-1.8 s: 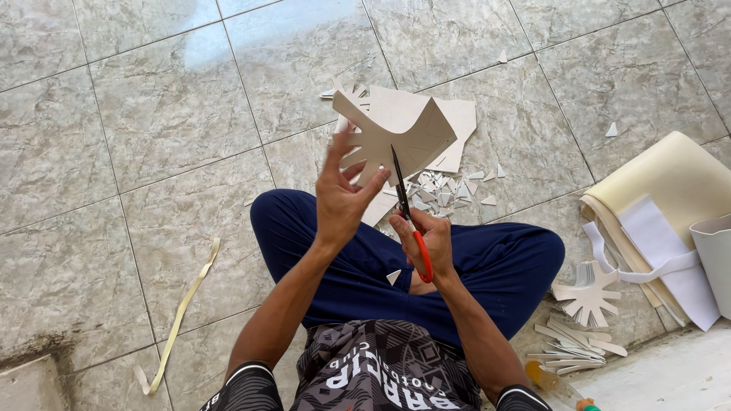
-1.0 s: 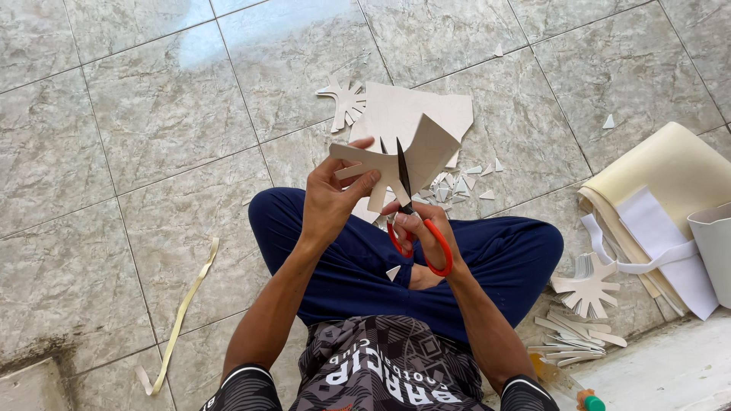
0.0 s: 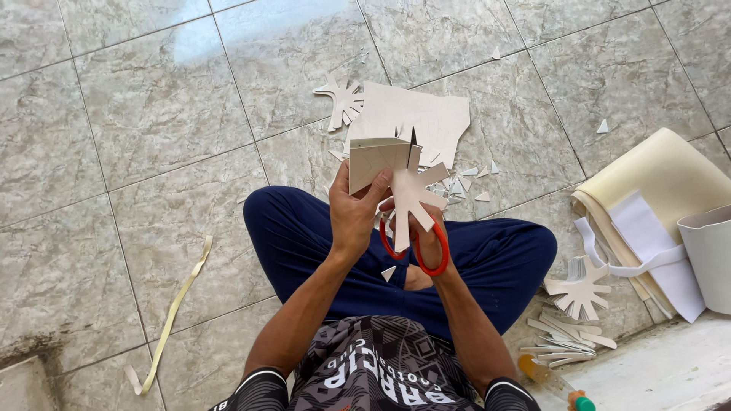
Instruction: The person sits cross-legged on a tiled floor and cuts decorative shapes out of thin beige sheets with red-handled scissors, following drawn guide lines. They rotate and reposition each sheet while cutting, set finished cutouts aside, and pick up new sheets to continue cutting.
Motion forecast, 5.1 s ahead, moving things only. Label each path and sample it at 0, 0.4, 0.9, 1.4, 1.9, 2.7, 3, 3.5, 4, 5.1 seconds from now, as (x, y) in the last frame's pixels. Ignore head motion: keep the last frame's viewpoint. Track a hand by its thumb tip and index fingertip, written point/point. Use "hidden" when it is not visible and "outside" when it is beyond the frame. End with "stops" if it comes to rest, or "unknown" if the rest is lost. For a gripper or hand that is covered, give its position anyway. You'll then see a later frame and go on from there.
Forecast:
red-handled scissors: (413, 215) (419, 208) (404, 217) (408, 219) (444, 189) (404, 212) (406, 211) (408, 210) (410, 212) (429, 212)
beige fan-shaped cutout: (402, 183) (387, 180) (367, 196) (371, 211) (403, 187) (379, 136) (383, 135) (385, 136) (393, 168) (415, 179)
left hand: (388, 174)/(378, 163) (377, 164)/(374, 150) (366, 183)/(365, 168) (375, 200)/(377, 186) (379, 175)/(376, 146) (383, 165)/(373, 139) (388, 166)/(378, 137) (391, 168)/(381, 139) (382, 169)/(346, 112) (391, 193)/(392, 189)
right hand: (409, 206)/(386, 207) (410, 208)/(396, 219) (396, 222)/(389, 229) (406, 222)/(393, 231) (413, 195)/(421, 181) (396, 214)/(386, 207) (397, 211)/(388, 202) (395, 213)/(391, 215) (399, 217)/(389, 213) (431, 202)/(409, 218)

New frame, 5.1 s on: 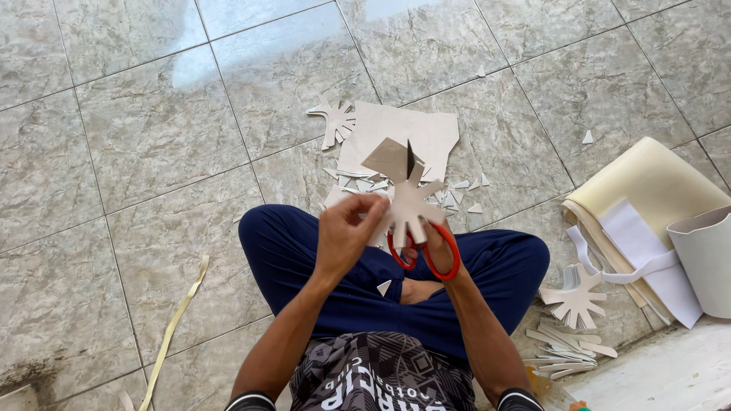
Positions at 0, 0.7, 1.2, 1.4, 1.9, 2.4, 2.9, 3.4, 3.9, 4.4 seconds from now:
red-handled scissors: (419, 226) (412, 231) (445, 191) (443, 193) (396, 238) (395, 235) (398, 231) (405, 225) stops
beige fan-shaped cutout: (404, 194) (407, 201) (399, 190) (375, 171) (338, 155) (348, 160) (360, 174) (360, 187) (381, 187) (397, 195)
left hand: (381, 208)/(383, 204) (398, 194)/(385, 167) (375, 189)/(364, 167) (379, 200)/(366, 178) (354, 178)/(349, 155) (364, 189)/(361, 162) (372, 195)/(373, 178) (376, 200)/(377, 188) (387, 193)/(381, 153) (394, 198)/(391, 168)
right hand: (421, 216)/(400, 232) (405, 222)/(396, 240) (419, 197)/(425, 184) (413, 196)/(421, 181) (389, 241)/(380, 233) (386, 239)/(379, 236) (391, 236)/(377, 233) (398, 232)/(389, 241) (407, 232)/(389, 228) (405, 229)/(388, 232)

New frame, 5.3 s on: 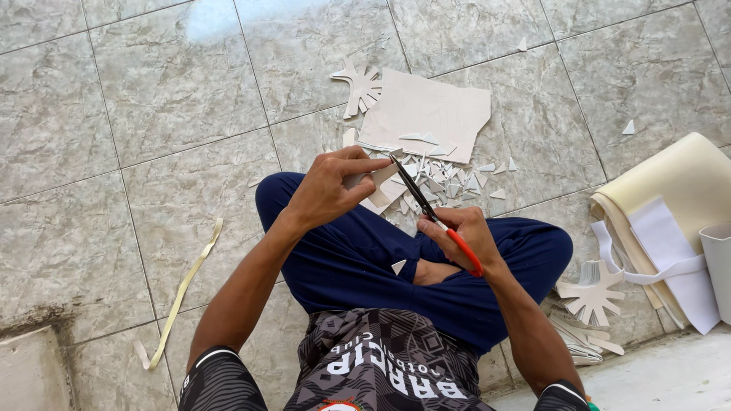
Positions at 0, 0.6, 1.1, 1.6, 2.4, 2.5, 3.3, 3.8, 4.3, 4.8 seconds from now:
red-handled scissors: (433, 217) (427, 211) (389, 185) (392, 187) (381, 175) (381, 175) (380, 173) (381, 174) (418, 185) (424, 183)
beige fan-shaped cutout: (361, 167) (355, 95) (355, 99) (358, 95) (298, 87) (298, 85) (292, 87) (288, 93) stops
stack of beige cutouts: (360, 88) (360, 88) (345, 89) (348, 85) (290, 86) (291, 85) (289, 91) (287, 98) stops
left hand: (368, 180)/(390, 160) (343, 94)/(310, 72) (346, 117)/(333, 97) (365, 120)/(350, 99) (306, 106)/(281, 98) (309, 108)/(281, 96) (297, 107)/(289, 111) (311, 108)/(297, 98) (369, 168)/(353, 150) (375, 159)/(366, 154)
right hand: (421, 224)/(423, 227) (419, 210)/(415, 224) (376, 190)/(392, 178) (378, 191)/(395, 179) (369, 176)/(384, 162) (368, 175)/(384, 161) (369, 176)/(384, 162) (368, 175)/(384, 160) (401, 182)/(409, 176) (408, 170)/(416, 169)

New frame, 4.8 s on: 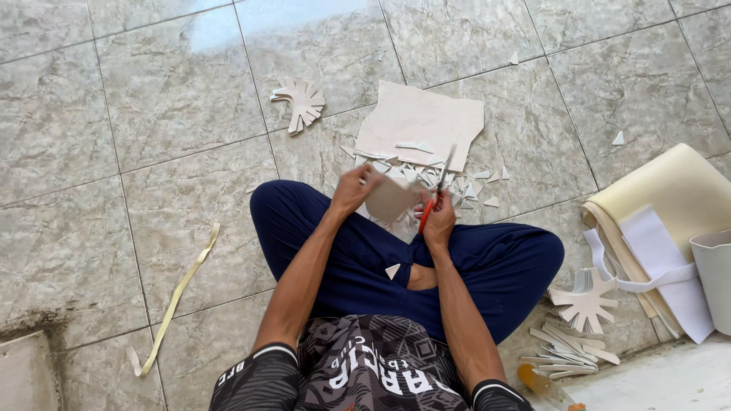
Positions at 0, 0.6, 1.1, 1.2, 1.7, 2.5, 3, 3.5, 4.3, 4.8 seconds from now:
red-handled scissors: (436, 194) (411, 211) (418, 207) (416, 207) (462, 178) (429, 193) (406, 213) (411, 202) (387, 219) (391, 217)
beige sheet with drawn guide lines: (387, 198) (358, 146) (364, 149) (365, 148) (411, 165) (373, 145) (389, 171) (384, 157) (366, 124) (373, 124)
left hand: (386, 169)/(377, 164) (388, 165)/(384, 158) (395, 178)/(391, 170) (393, 178)/(387, 170) (394, 215)/(390, 200) (363, 178)/(374, 175) (363, 169)/(377, 179) (377, 173)/(381, 179) (352, 163)/(347, 135) (360, 165)/(353, 137)
right hand: (420, 181)/(428, 180) (411, 211)/(395, 209) (414, 211)/(402, 224) (413, 212)/(404, 227) (437, 181)/(449, 167) (406, 189)/(423, 177) (385, 214)/(397, 206) (386, 203)/(400, 199) (379, 223)/(371, 214) (381, 222)/(372, 213)

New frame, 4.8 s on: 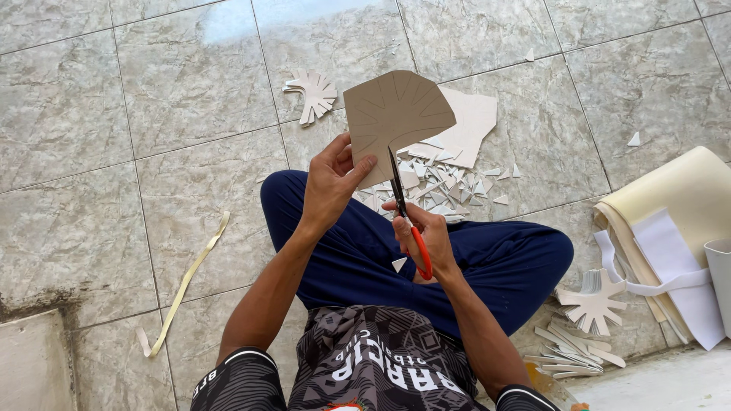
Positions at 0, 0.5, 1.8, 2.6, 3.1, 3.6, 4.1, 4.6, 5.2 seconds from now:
red-handled scissors: (404, 213) (408, 217) (420, 222) (415, 222) (424, 235) (426, 241) (432, 262) (430, 215) (416, 218)
beige sheet with drawn guide lines: (393, 118) (392, 125) (397, 151) (387, 167) (399, 188) (400, 192) (417, 209) (353, 129) (386, 116)
left hand: (375, 159)/(369, 131) (371, 152)/(369, 130) (378, 159)/(370, 147) (382, 169)/(365, 129) (395, 180)/(388, 148) (396, 172)/(382, 123) (411, 187)/(406, 147) (381, 153)/(375, 145) (393, 166)/(371, 120)
right hand: (394, 217)/(385, 209) (394, 221)/(392, 225) (413, 224)/(397, 229) (404, 228)/(395, 235) (409, 225)/(411, 239) (413, 227)/(413, 242) (422, 224)/(416, 226) (421, 215)/(413, 217) (406, 218)/(400, 215)

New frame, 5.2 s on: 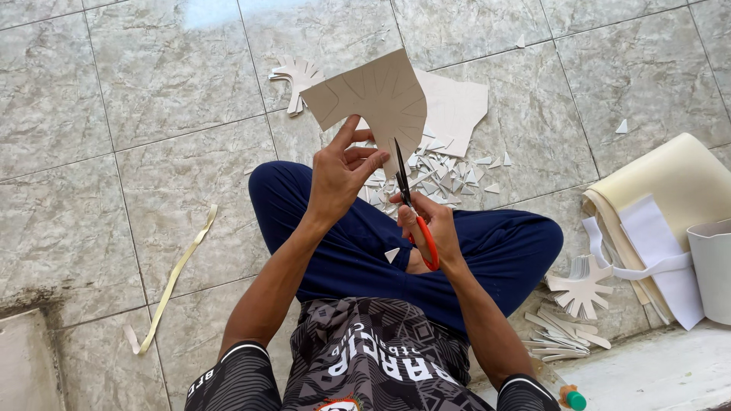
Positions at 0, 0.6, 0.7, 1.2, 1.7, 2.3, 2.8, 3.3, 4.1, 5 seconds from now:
red-handled scissors: (409, 207) (412, 210) (412, 209) (419, 209) (428, 210) (438, 191) (442, 189) (517, 196) (505, 245) (460, 230)
beige sheet with drawn guide lines: (377, 103) (379, 105) (379, 107) (397, 133) (409, 133) (411, 157) (424, 157) (463, 182) (479, 198) (439, 137)
left hand: (386, 155)/(362, 107) (388, 159)/(372, 114) (386, 155)/(373, 115) (395, 173)/(392, 152) (390, 131)/(385, 109) (393, 167)/(384, 152) (406, 175)/(397, 161) (440, 171)/(442, 136) (468, 225)/(475, 211) (427, 171)/(425, 148)
right hand: (399, 207)/(393, 204) (395, 209)/(397, 215) (395, 209)/(397, 216) (407, 207)/(397, 205) (418, 213)/(406, 214) (433, 189)/(418, 194) (438, 185)/(420, 202) (486, 197)/(499, 191) (481, 226)/(494, 221) (448, 225)/(455, 217)

